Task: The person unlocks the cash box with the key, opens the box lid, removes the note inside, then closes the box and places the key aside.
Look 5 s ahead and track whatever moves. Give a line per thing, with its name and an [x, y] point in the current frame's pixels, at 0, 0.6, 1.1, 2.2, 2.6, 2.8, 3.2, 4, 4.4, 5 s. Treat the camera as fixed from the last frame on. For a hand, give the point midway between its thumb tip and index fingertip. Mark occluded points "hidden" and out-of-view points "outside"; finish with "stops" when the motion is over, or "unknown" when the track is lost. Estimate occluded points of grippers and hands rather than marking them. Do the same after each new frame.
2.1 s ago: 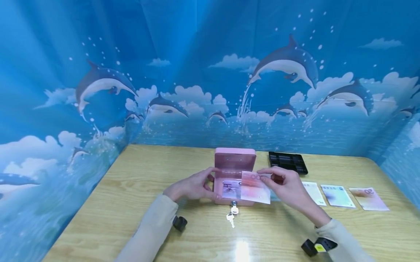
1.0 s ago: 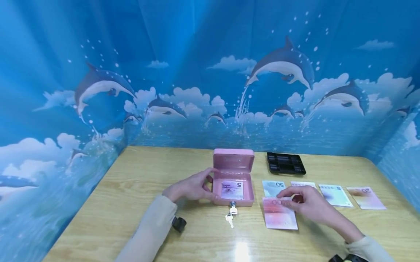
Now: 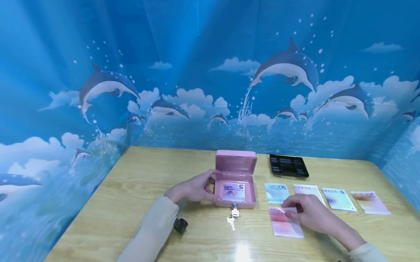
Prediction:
right hand: [282, 213] [284, 210] [279, 197] [248, 190] [240, 189] [238, 188] [238, 189] [241, 189] [240, 192] [245, 183]

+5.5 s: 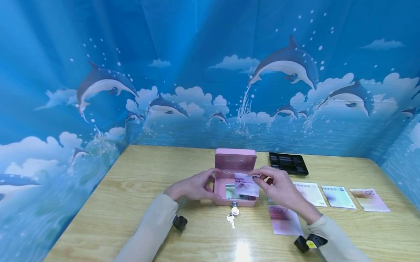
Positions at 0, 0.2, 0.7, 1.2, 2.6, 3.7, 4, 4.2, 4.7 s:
purple 5 banknote: [247, 186] [251, 186] [264, 185] [276, 190] [317, 214] [323, 225] stops
right hand: [251, 179] [255, 180] [269, 177] [280, 181] [319, 202] [320, 213] [320, 215] [320, 215] [321, 210]

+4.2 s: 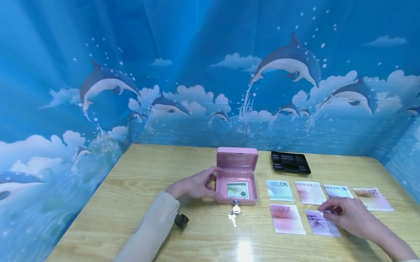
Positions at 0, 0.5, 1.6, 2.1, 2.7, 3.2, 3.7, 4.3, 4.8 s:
right hand: [322, 214] [323, 209] [289, 186] [277, 184] [260, 185] [249, 187] [241, 187] stops

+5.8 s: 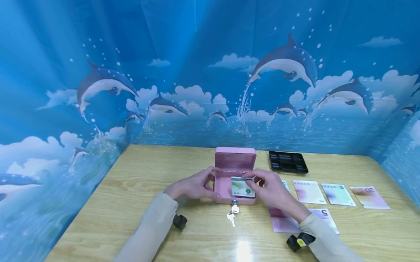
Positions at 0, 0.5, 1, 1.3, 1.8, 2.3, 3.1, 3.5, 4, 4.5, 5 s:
green 1 banknote: [243, 187] [256, 185] [275, 188] [287, 190] [304, 196] [324, 203] [346, 211] [358, 217] [358, 222] [355, 223] [352, 221]
right hand: [243, 182] [257, 178] [276, 179] [287, 180] [304, 187] [324, 193] [346, 202] [356, 207] [359, 213] [350, 213] [349, 213]

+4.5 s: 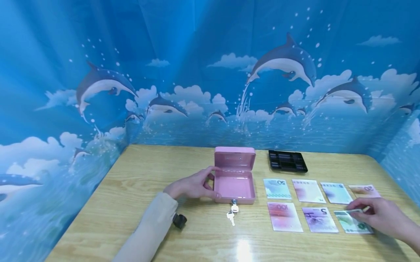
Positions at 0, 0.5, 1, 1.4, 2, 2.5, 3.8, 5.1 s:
black coin tray: [288, 161] [288, 161] [288, 161] [288, 161] [288, 161] [288, 161] [289, 164] [284, 171]
right hand: [349, 212] [348, 212] [351, 206] [333, 189] [309, 169] [298, 165] [286, 165] [285, 174]

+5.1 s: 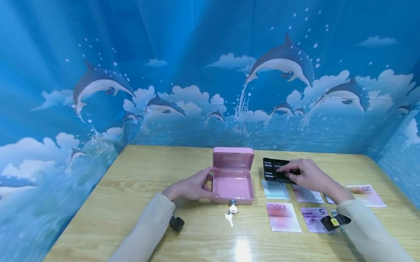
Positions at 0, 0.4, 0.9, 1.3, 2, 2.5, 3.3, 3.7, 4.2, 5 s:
black coin tray: [283, 171] [280, 176] [275, 180] [268, 183] [247, 183] [236, 183] [232, 184] stops
left hand: [219, 183] [217, 183] [217, 183] [217, 183] [214, 183] [213, 183] [213, 184] [213, 185] [209, 171] [213, 147]
right hand: [283, 174] [280, 179] [275, 183] [268, 186] [247, 186] [236, 185] [232, 187] [232, 188] [239, 181] [254, 145]

